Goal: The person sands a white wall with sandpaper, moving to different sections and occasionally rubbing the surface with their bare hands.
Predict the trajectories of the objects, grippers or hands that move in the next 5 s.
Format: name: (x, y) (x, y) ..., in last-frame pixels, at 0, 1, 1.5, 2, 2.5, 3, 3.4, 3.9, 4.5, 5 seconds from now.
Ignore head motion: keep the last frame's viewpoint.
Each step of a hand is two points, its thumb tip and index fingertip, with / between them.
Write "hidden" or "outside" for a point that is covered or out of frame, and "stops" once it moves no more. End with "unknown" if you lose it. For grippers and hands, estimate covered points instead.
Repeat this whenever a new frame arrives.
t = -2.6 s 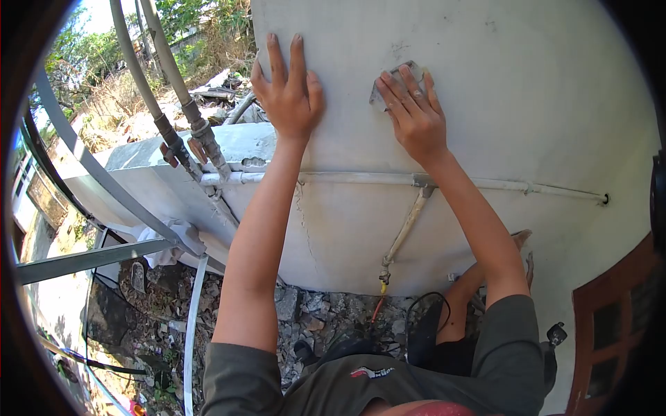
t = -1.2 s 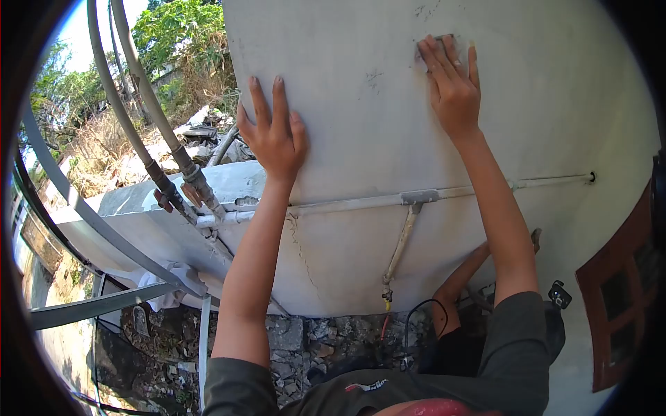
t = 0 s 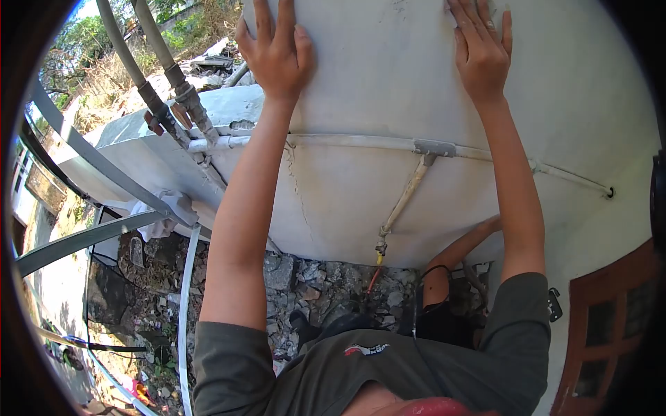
grey sandpaper piece: (466, 6) (512, 73) (398, 70) (389, 70) (379, 71) (369, 72) (385, 69) (405, 67) hidden hidden
right hand: (460, 29)/(450, 1) (484, 76)/(494, 56) (399, 84)/(385, 64) outside outside (373, 88)/(357, 69) outside (403, 90)/(388, 67) (447, 35)/(445, 5) (455, 14)/outside

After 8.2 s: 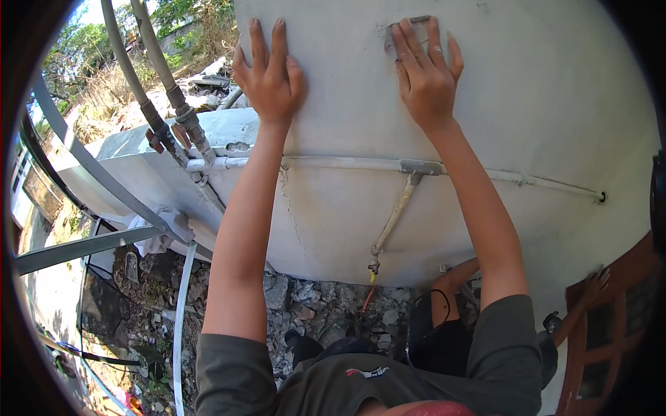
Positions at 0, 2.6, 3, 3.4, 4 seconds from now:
left hand: (288, 60)/(280, 25) outside (397, 27)/outside outside outside
right hand: (399, 59)/(395, 31) (509, 11)/outside (511, 14)/outside (512, 12)/outside (505, 11)/outside

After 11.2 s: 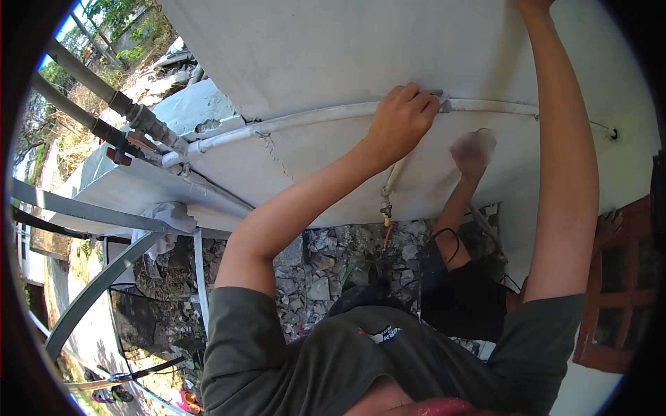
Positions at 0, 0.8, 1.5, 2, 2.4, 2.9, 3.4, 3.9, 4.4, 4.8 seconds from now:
grey sandpaper piece: (432, 96) (449, 92) (442, 96) (306, 110) (361, 100) (347, 70) (328, 35) outside outside outside
left hand: (423, 115)/(433, 103) (440, 111)/(447, 105) (430, 115)/(436, 107) (299, 126)/(305, 111) (347, 114)/(358, 99) outside outside (274, 18)/outside (276, 23)/outside (276, 24)/(281, 2)

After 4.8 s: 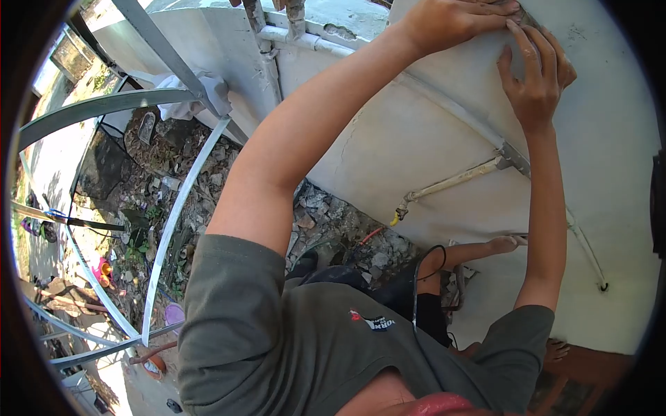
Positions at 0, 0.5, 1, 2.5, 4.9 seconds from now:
left hand: (493, 22)/(510, 15) (502, 32)/(513, 20) (475, 15)/outside (220, 139)/(201, 135) (212, 116)/(187, 126)
right hand: (512, 46)/(508, 23) (509, 32)/(518, 14) (518, 30)/(523, 15) (375, 136)/(364, 128) (373, 158)/(363, 152)

